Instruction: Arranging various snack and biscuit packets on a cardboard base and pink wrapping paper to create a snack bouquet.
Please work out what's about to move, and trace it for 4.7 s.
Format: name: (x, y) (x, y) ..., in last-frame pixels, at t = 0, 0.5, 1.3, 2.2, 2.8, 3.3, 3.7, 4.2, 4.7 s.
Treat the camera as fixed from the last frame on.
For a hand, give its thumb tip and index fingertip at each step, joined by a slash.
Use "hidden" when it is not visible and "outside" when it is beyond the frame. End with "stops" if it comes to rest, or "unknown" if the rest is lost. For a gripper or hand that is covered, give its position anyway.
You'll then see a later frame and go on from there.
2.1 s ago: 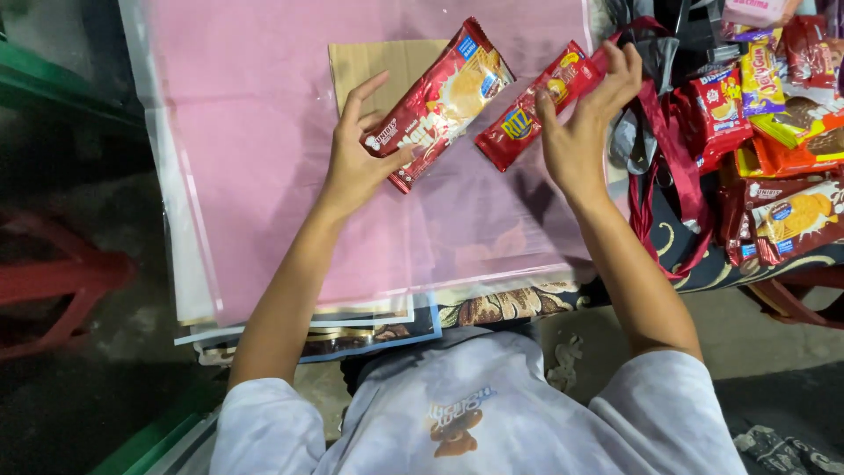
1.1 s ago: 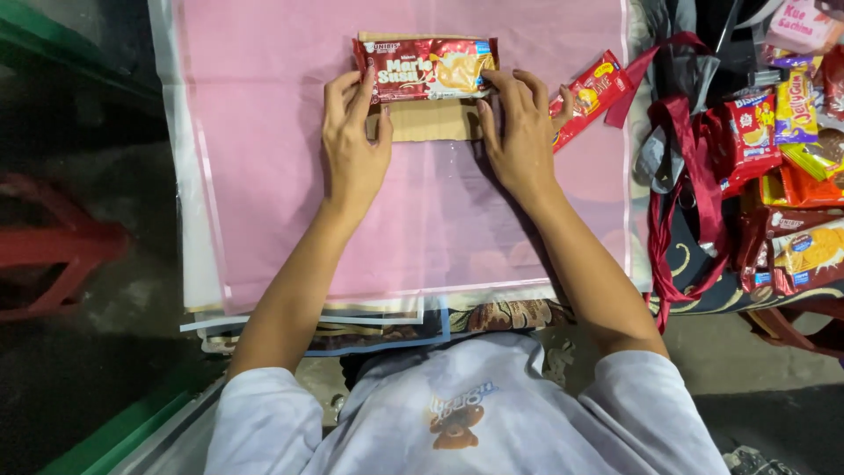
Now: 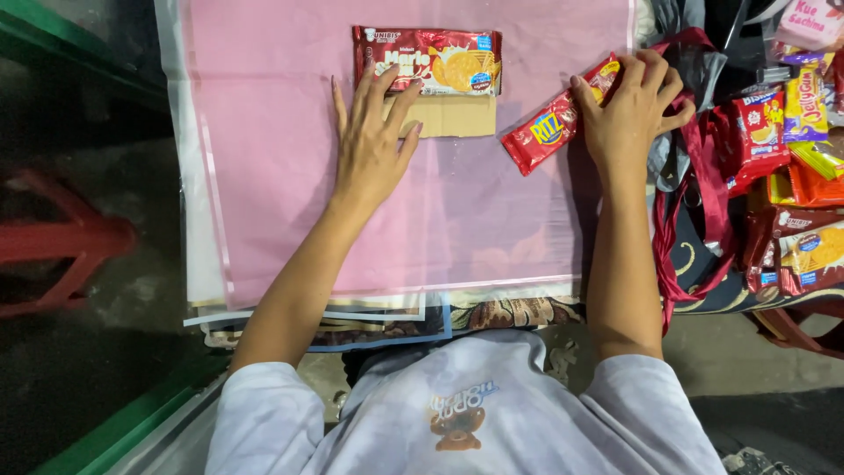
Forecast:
red Ritz chocolate packet: (564, 113) (564, 106) (445, 115) (427, 114) (428, 118) (425, 117) (423, 118) (433, 116) (433, 116)
left hand: (415, 121)/(418, 85) (431, 127)/(423, 84) (426, 131)/(413, 114) (414, 126)/(389, 91) (429, 137)/(401, 81) (404, 149)/(402, 80) (399, 146)/(399, 82) (447, 163)/(440, 100) (591, 183)/(618, 111)
right hand: (575, 77)/(618, 61) (588, 63)/(637, 59) (509, 97)/(515, 111) (499, 108)/(492, 102) (460, 136)/(459, 89) (462, 140)/(457, 90) (467, 136)/(457, 92) (486, 133)/(478, 88) (733, 150)/(742, 123)

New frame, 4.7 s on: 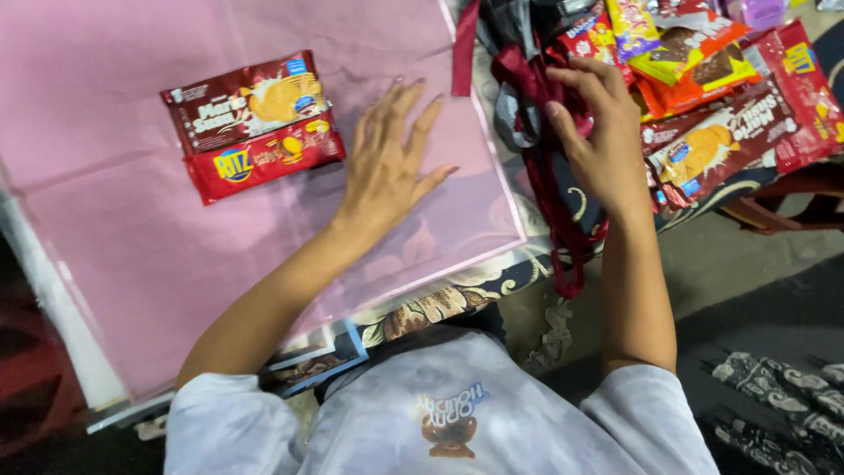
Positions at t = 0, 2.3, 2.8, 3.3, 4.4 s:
purple Matmat packet: hidden hidden outside (566, 24) (326, 128)
left hand: (458, 167)/(436, 97) outside outside (485, 0)/outside (271, 153)/(221, 126)
right hand: (551, 101)/(550, 72) outside outside (630, 66)/(698, 25) (418, 100)/(415, 91)

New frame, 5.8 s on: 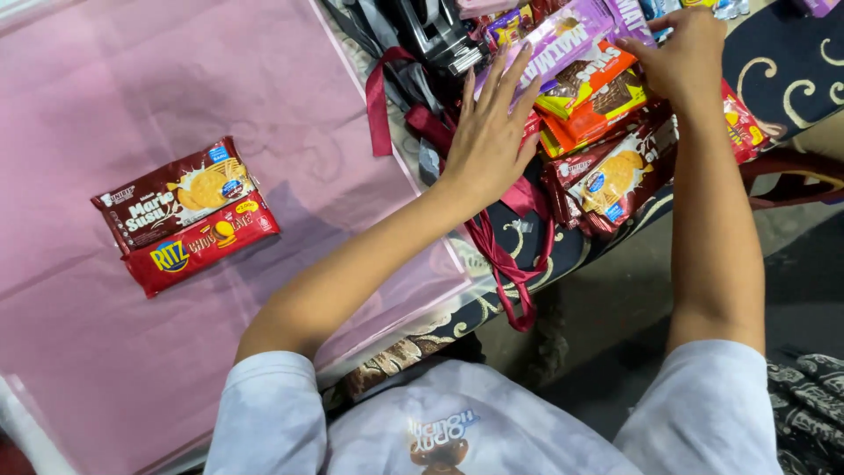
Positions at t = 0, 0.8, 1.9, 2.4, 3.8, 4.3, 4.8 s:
purple Matmat packet: (630, 18) (630, 18) (631, 20) (634, 17) (735, 37) (344, 207) (257, 238)
left hand: (535, 131)/(542, 72) (530, 144)/(532, 79) (529, 147)/(529, 76) (529, 145)/(529, 76) (652, 92)/outside (356, 230)/(328, 183) (292, 272)/(261, 241)
right hand: (617, 37)/(644, 38) (684, 5)/(653, 26) (664, 21)/(667, 16) (654, 11)/(669, 23) (794, 84)/(788, 71) (379, 184)/(364, 154) (266, 246)/(266, 167)

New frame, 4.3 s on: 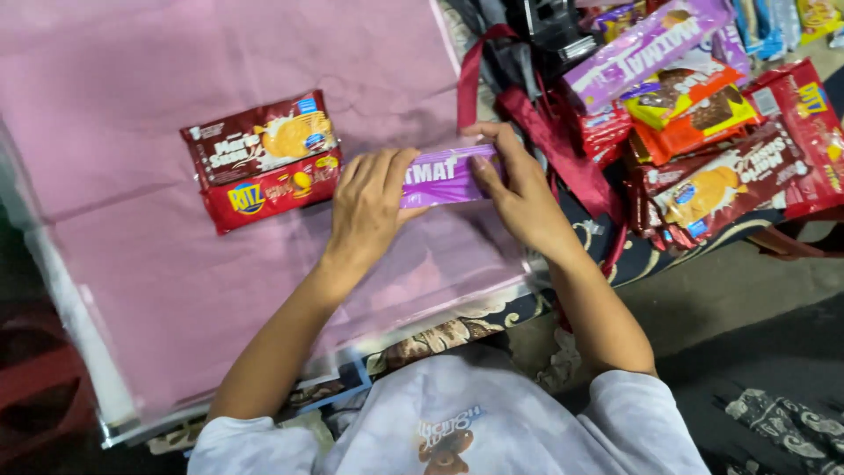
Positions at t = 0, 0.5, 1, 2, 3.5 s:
purple Matmat packet: (435, 177) (361, 192) (374, 223) (346, 186) (474, 223)
left hand: (427, 205)/(415, 151) (365, 234)/(338, 199) (374, 237)/(374, 219) (319, 221)/(295, 203) (417, 242)/(424, 202)
right hand: (475, 160)/(465, 127) (354, 203)/(366, 125) (361, 201)/(371, 138) (398, 160)/(405, 136) (528, 219)/(525, 193)

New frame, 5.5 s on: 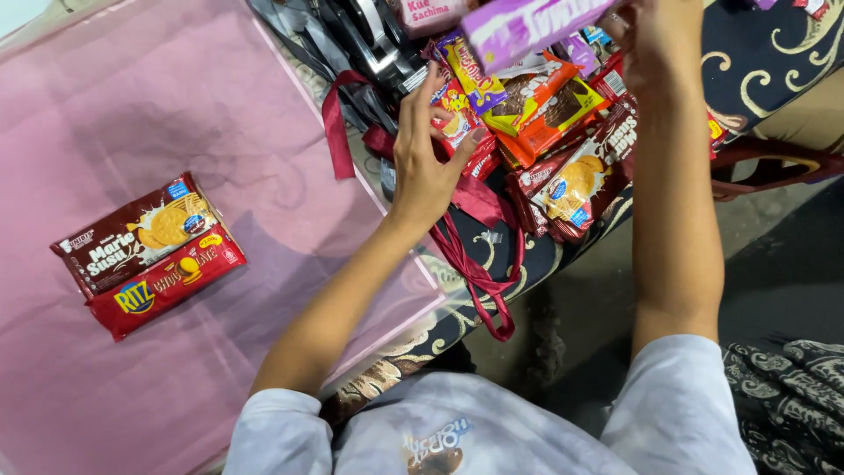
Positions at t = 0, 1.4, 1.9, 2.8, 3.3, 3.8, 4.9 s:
purple Matmat packet: (541, 22) (594, 23) hidden hidden hidden hidden hidden
red Ritz chocolate packet: (630, 140) (630, 140) (630, 140) (718, 138) (330, 246) (158, 325) (129, 292)
left hand: (476, 128)/(429, 72) (339, 180)/(339, 144) (353, 205)/(362, 188) (580, 237)/(598, 193) (367, 226)/(392, 213) (157, 320)/(176, 279) (117, 316)/(93, 306)
right hand: (606, 10)/outside (621, 53)/(653, 17) (668, 157)/(684, 142) (749, 95)/(758, 87) (371, 277)/(362, 248) (266, 331)/(226, 281) (215, 265)/(187, 249)

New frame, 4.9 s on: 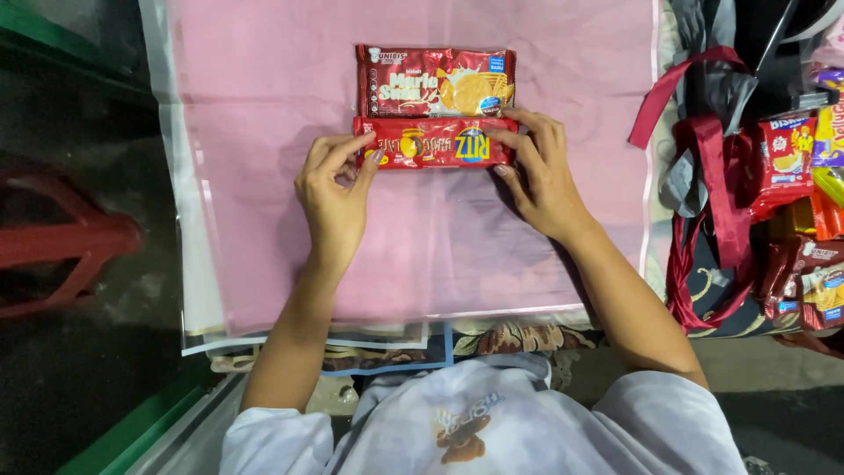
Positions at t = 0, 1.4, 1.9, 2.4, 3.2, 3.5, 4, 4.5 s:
dark red Marie Susu biscuit packet: (823, 290) (823, 290) (823, 290) (823, 290) (823, 290) (823, 290) outside (835, 221)
left hand: (376, 155)/(372, 134) (390, 162)/(396, 130) (417, 166)/(420, 144) (418, 192)/(432, 145) (500, 172)/(474, 127) (696, 263)/(747, 205) (798, 298)/(815, 253) (776, 248)/(773, 203)
right hand: (497, 162)/(489, 133) (473, 190)/(471, 135) (470, 196)/(472, 142) (473, 192)/(474, 131) (559, 213)/(577, 156) (787, 263)/(796, 243) (802, 308)/(822, 311) (829, 301)/outside

